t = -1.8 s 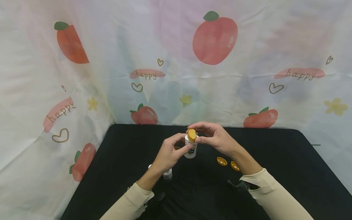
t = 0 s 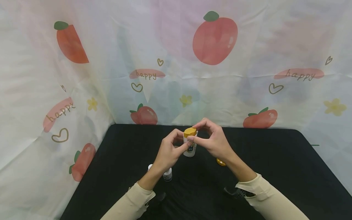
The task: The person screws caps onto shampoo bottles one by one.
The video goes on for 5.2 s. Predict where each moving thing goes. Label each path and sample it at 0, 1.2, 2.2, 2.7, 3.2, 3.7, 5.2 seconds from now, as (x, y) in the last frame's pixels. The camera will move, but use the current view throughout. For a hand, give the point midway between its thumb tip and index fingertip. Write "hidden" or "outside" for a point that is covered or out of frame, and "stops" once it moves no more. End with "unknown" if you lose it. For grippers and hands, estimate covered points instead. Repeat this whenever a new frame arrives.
white shampoo bottle: (190, 145) (190, 146) (189, 150) (186, 155) (185, 159) (183, 163) (182, 171)
gold oval bottle cap: (190, 132) (191, 133) (189, 139) (187, 146) (185, 150) (184, 154) (182, 163)
left hand: (196, 140) (196, 142) (195, 144) (193, 150) (191, 154) (190, 158) (188, 168)
right hand: (198, 133) (197, 135) (195, 140) (194, 147) (191, 151) (190, 155) (188, 163)

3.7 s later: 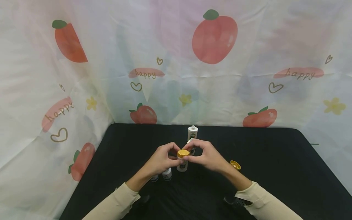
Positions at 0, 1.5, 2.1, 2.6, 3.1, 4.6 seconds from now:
white shampoo bottle: (183, 163) (181, 170) stops
gold oval bottle cap: (183, 153) (181, 163) stops
left hand: (189, 158) (187, 168) (188, 164) (189, 151) (190, 144) (198, 143)
right hand: (190, 154) (188, 162) (192, 162) (202, 156) (212, 152) (223, 155)

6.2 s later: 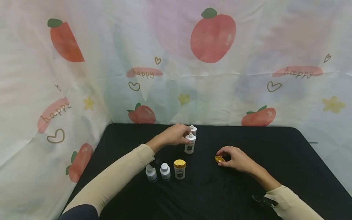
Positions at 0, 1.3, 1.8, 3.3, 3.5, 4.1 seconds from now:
white shampoo bottle: (190, 144) (183, 132) (180, 132) (180, 136) stops
gold oval bottle cap: (220, 159) (220, 153) (218, 146) (209, 133) (209, 132) (205, 130)
left hand: (197, 141) (188, 128) (186, 128) (185, 130) (186, 130) (188, 131)
right hand: (224, 159) (224, 153) (222, 146) (215, 133) (215, 133) (211, 131)

